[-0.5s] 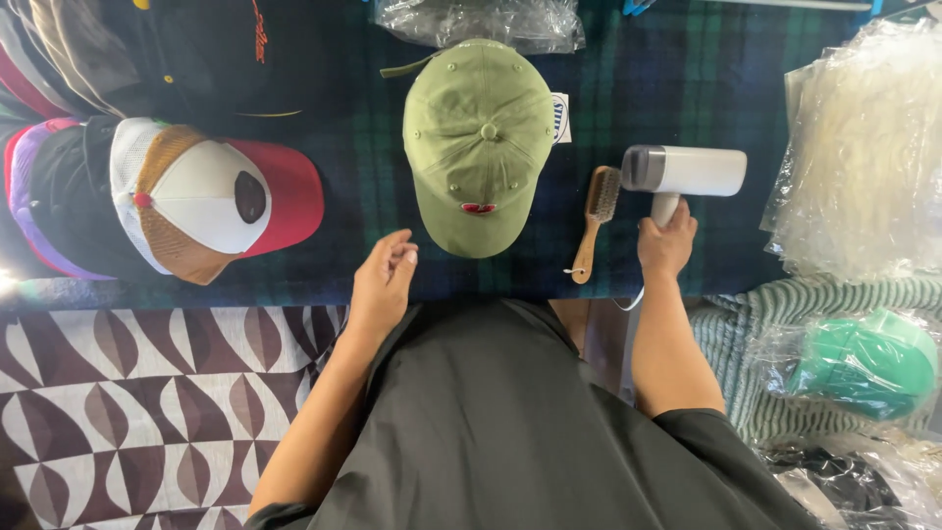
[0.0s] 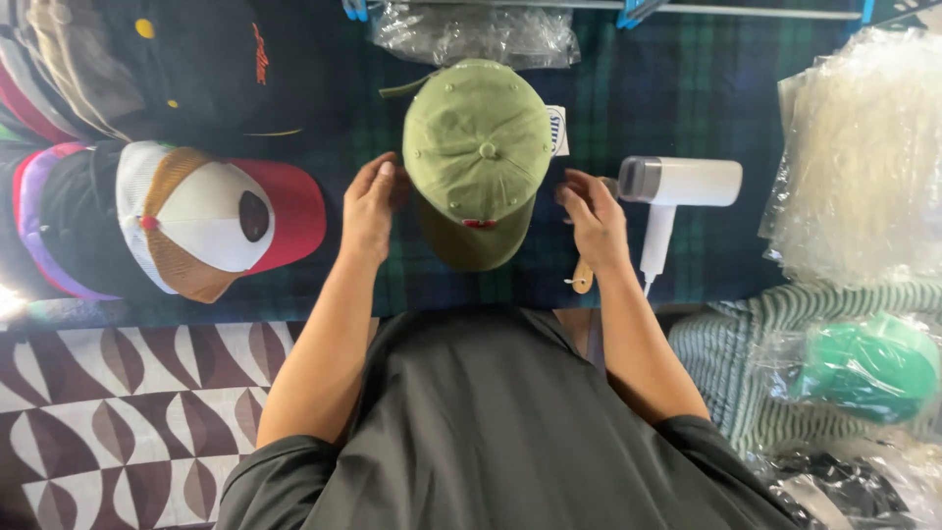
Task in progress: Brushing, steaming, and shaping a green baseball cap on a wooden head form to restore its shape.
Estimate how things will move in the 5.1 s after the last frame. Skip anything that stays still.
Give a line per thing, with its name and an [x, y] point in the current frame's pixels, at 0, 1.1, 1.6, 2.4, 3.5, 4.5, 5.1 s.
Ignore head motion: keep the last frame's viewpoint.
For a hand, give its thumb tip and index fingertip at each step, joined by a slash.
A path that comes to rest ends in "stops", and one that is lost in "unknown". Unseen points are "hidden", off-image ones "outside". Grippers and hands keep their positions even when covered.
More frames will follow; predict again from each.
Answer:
green baseball cap with red logo: [477, 162] [481, 178] [488, 207] [498, 272] [497, 289] [464, 252] [480, 253]
left hand: [389, 163]/[392, 152] [392, 194]/[375, 133] [402, 239]/[400, 173] [381, 258]/[393, 253] [471, 208]/[470, 215] [378, 206]/[407, 175] [371, 201]/[437, 192]
right hand: [568, 189]/[572, 171] [573, 203]/[587, 130] [584, 228]/[579, 158] [602, 244]/[588, 239] [653, 224]/[594, 215] [563, 201]/[524, 179] [569, 191]/[509, 184]

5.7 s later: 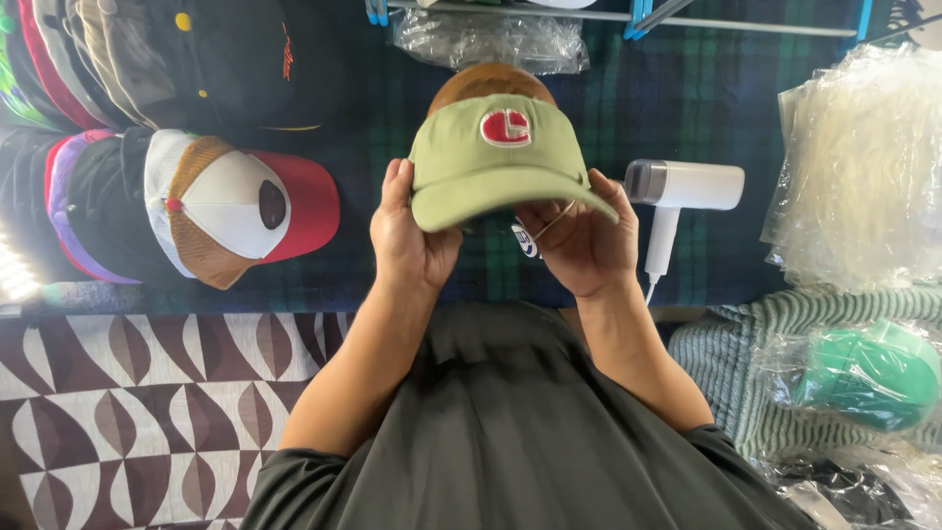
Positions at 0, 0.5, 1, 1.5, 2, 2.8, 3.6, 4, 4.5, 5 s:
green baseball cap with red logo: [500, 158] [508, 132] [487, 189] [498, 191] [504, 203] [490, 263] [498, 278] [504, 290] [496, 276] [491, 219]
left hand: [406, 166]/[392, 166] [403, 144]/[422, 128] [392, 185]/[424, 129] [395, 179]/[428, 125] [421, 205]/[459, 158] [430, 225]/[452, 201] [421, 218]/[463, 212] [431, 218]/[464, 202] [412, 223]/[424, 203] [386, 194]/[408, 186]
right hand: [599, 172]/[564, 167] [593, 170]/[565, 166] [593, 183]/[573, 183] [598, 184]/[562, 180] [613, 186]/[559, 177] [585, 205]/[545, 197] [597, 223]/[546, 210] [591, 214]/[535, 211] [575, 245]/[537, 240] [647, 316]/[555, 229]

